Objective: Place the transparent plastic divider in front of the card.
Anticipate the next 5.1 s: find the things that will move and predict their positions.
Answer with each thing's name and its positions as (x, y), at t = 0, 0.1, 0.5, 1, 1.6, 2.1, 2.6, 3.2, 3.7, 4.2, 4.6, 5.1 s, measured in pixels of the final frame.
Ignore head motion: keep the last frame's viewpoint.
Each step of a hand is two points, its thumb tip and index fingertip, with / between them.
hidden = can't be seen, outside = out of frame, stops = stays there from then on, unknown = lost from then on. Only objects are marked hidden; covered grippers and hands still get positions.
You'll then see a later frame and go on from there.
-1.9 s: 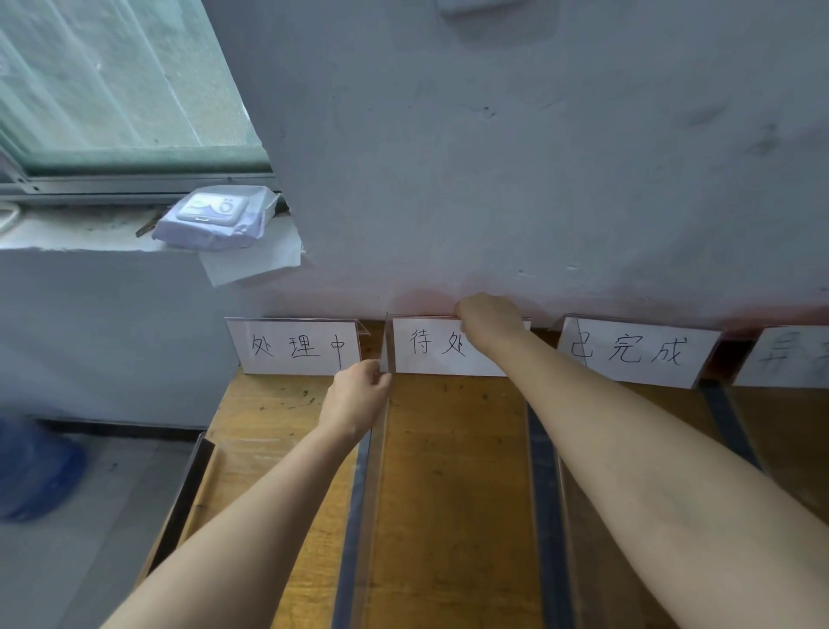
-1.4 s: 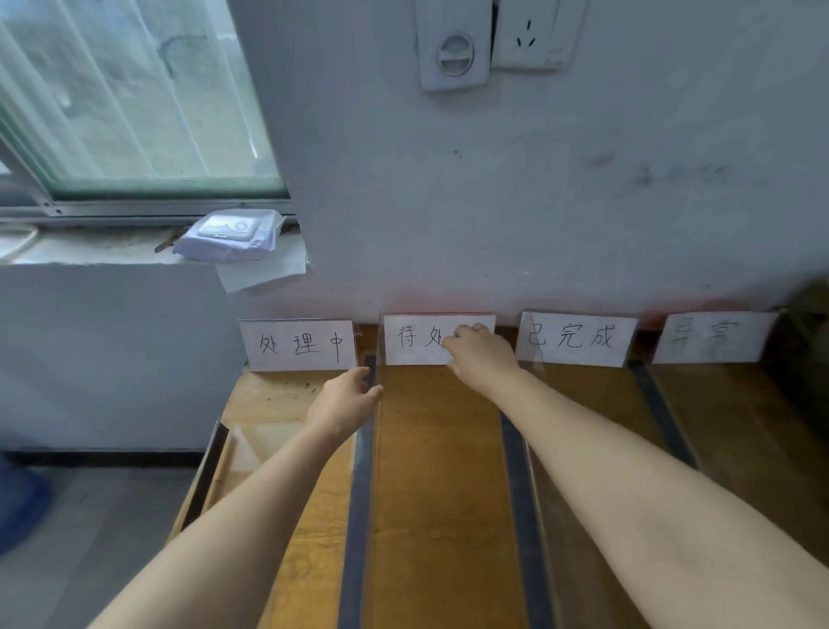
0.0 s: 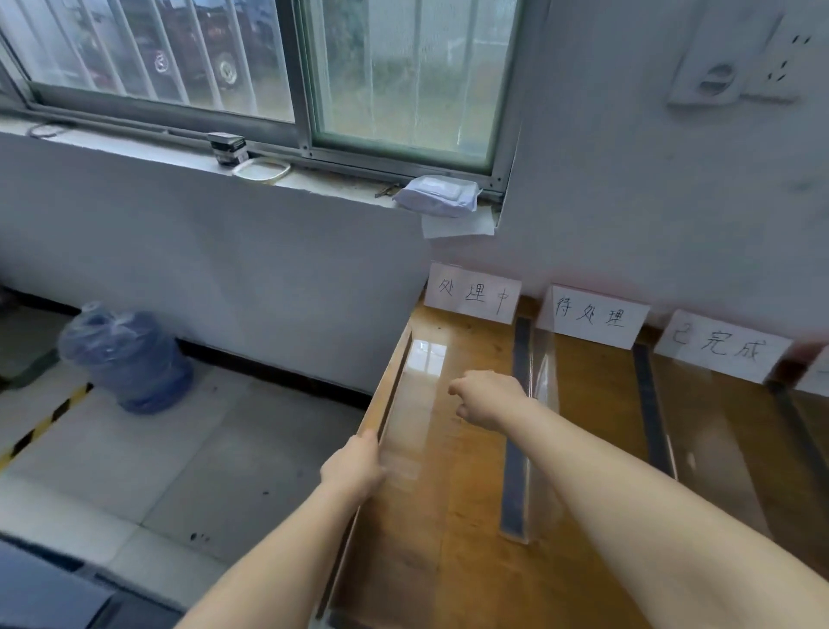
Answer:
transparent plastic divider: (395, 460) (392, 461) (397, 439) (384, 435) (374, 425) (375, 398) (387, 383) (400, 387) (389, 385) (394, 389) (392, 386) (391, 394)
left hand: (378, 462)/(372, 447) (369, 460)/(370, 454) (363, 410)/(368, 408) (403, 364)/(402, 362) (392, 388)/(401, 376) (375, 342)/(383, 343) (396, 334)/(407, 329) (407, 338)/(421, 332) (397, 336)/(407, 331) (404, 338)/(415, 330) (400, 341)/(409, 336) (409, 358)/(413, 341)
right hand: (460, 403)/(455, 394) (458, 405)/(450, 395) (437, 379)/(440, 383) (405, 367)/(404, 370) (520, 345)/(541, 321) (544, 373)/(576, 339) (552, 363)/(567, 341) (563, 373)/(574, 358) (558, 369)/(563, 357) (556, 369)/(562, 353) (568, 373)/(572, 357) (563, 381)/(573, 362)

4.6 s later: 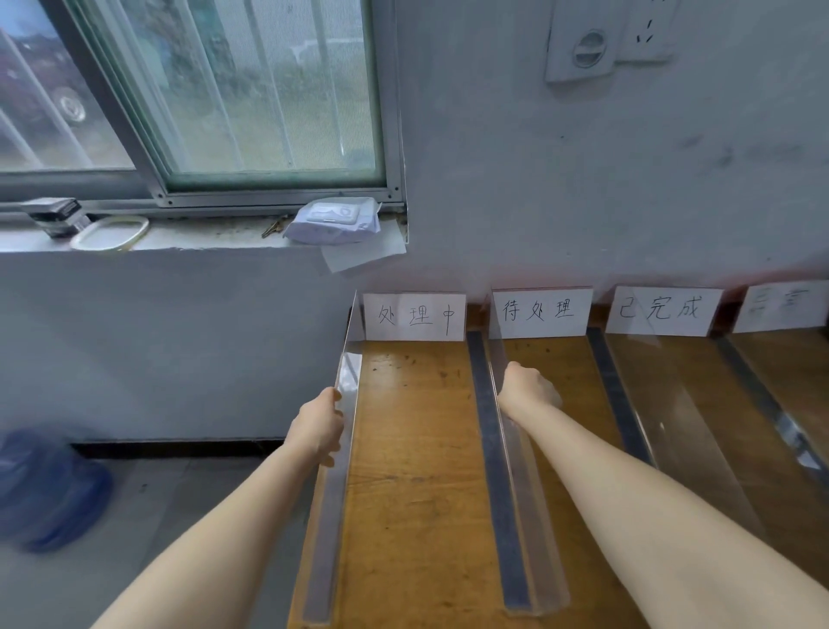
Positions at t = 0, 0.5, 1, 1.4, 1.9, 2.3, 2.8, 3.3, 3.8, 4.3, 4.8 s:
transparent plastic divider: (667, 428) (667, 428) (667, 428) (667, 428) (667, 428) (667, 428) (667, 428) (675, 456) (682, 456) (671, 453) (658, 415)
left hand: (328, 412)/(338, 399) (343, 432)/(345, 405) (349, 426)/(347, 396) (367, 429)/(344, 384) (372, 418)/(370, 390) (462, 426)/(461, 414) (656, 467)/(649, 445) (680, 493)/(675, 475) (692, 496)/(686, 477) (696, 492)/(691, 472) (696, 491)/(694, 476)
right hand: (521, 394)/(520, 372) (517, 404)/(522, 378) (522, 413)/(524, 382) (515, 410)/(525, 378) (540, 431)/(538, 414) (605, 442)/(593, 443) (772, 496)/(771, 498) (779, 495)/(769, 497) (799, 493)/(805, 502) (794, 509)/(775, 502) (789, 498)/(788, 505)

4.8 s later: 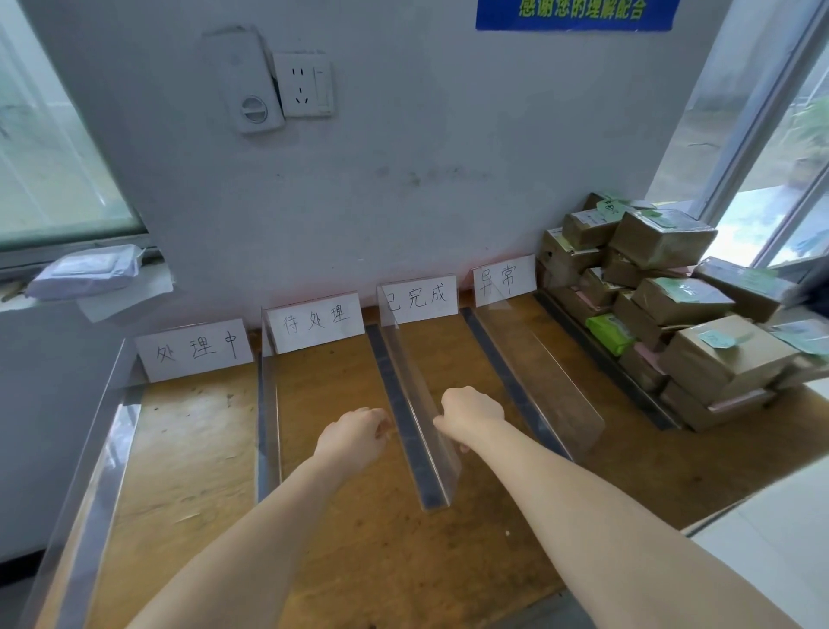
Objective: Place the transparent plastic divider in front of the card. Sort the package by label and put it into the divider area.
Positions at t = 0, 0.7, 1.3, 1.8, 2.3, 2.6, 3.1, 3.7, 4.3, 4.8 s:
wide cardboard package with green note: (663, 239) (663, 239) (663, 239) (663, 239) (663, 239) (663, 239) (663, 239) (663, 239) (659, 237) (670, 200)
left hand: (385, 427)/(392, 417) (502, 359)/(501, 353) (516, 367)/(513, 362) (513, 364)/(511, 359) (510, 365)/(509, 359) (527, 347)/(524, 344) (628, 291)/(619, 292) (687, 241)/(677, 220) (662, 253)/(640, 206) (692, 218)/(651, 170)
right hand: (443, 411)/(447, 417) (568, 356)/(571, 356) (565, 366)/(565, 365) (561, 358)/(564, 360) (558, 357)/(563, 361) (568, 346)/(572, 347) (665, 302)/(651, 292) (738, 237)/(723, 229) (695, 225)/(688, 228) (704, 178)/(689, 183)

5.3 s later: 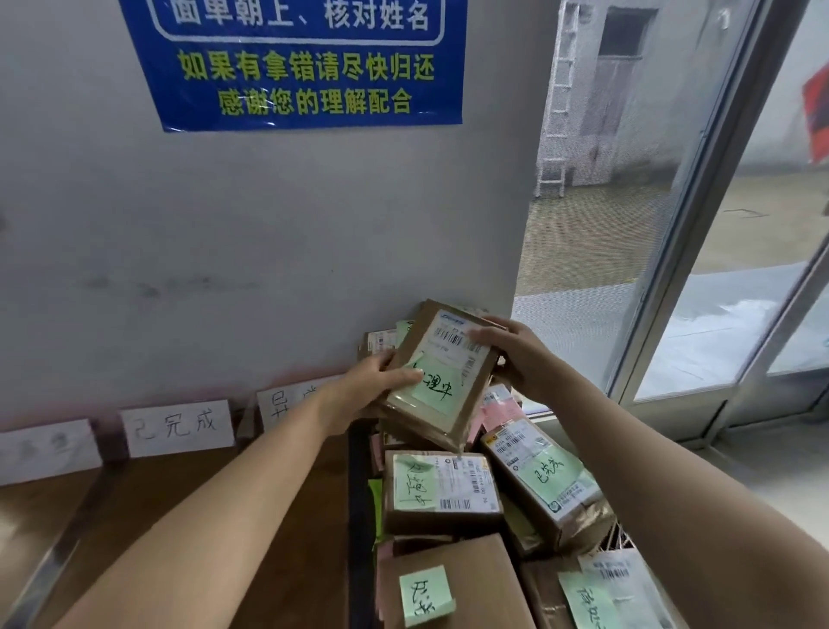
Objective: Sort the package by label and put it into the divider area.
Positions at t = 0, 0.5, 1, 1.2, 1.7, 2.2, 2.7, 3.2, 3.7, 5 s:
wide cardboard package with green note: (440, 372) (369, 378) (353, 401) (324, 401) (77, 464) outside outside outside outside outside
small cardboard package with green note: (442, 490) (442, 490) (440, 496) (427, 490) (259, 441) outside outside outside outside outside
left hand: (424, 374)/(418, 360) (360, 381)/(346, 363) (342, 404)/(319, 382) (310, 403)/(286, 387) (34, 476)/(28, 442) outside outside outside outside outside
right hand: (466, 334)/(459, 326) (433, 408)/(431, 400) (420, 527)/(397, 443) (399, 507)/(390, 428) (216, 459)/(256, 365) outside outside outside outside outside

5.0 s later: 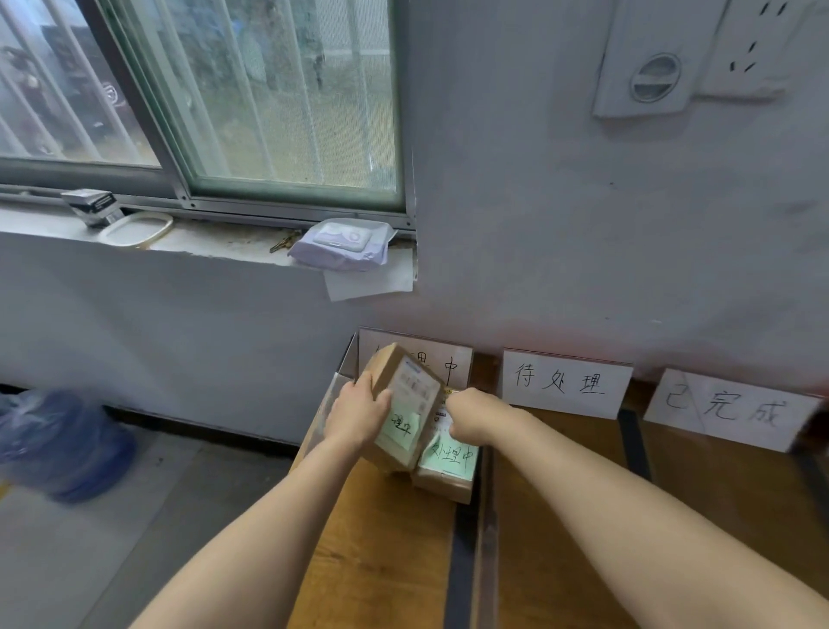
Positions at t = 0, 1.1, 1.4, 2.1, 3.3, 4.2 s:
wide cardboard package with green note: (399, 406) (375, 409) (370, 402) stops
small cardboard package with green note: (451, 447) (438, 426) (448, 425) stops
left hand: (394, 386)/(377, 376) (412, 435)/(398, 381) (476, 405)/(479, 385) outside outside outside
right hand: (461, 420)/(462, 428) (438, 442)/(439, 413) (504, 404)/(508, 392) outside outside outside

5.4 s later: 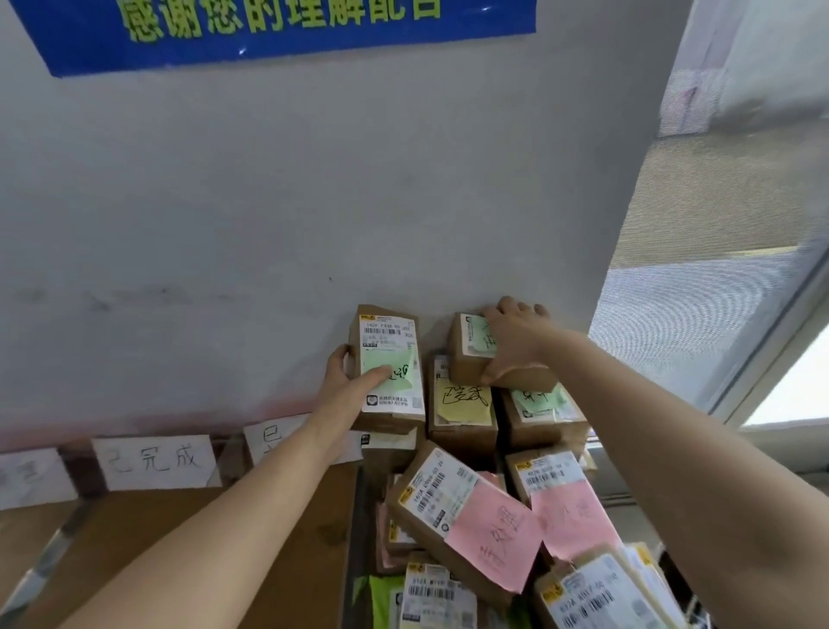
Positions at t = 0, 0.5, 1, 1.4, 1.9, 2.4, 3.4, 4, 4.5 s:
small cardboard package with green note: (389, 367) (255, 406) outside outside outside outside outside outside outside
small cardboard package with green note: (499, 350) (380, 407) outside outside outside outside outside outside outside
left hand: (392, 370)/(357, 342) (256, 414)/(215, 375) outside outside outside outside outside outside outside
right hand: (481, 382)/(483, 311) (373, 451)/(346, 345) outside outside outside outside outside outside outside

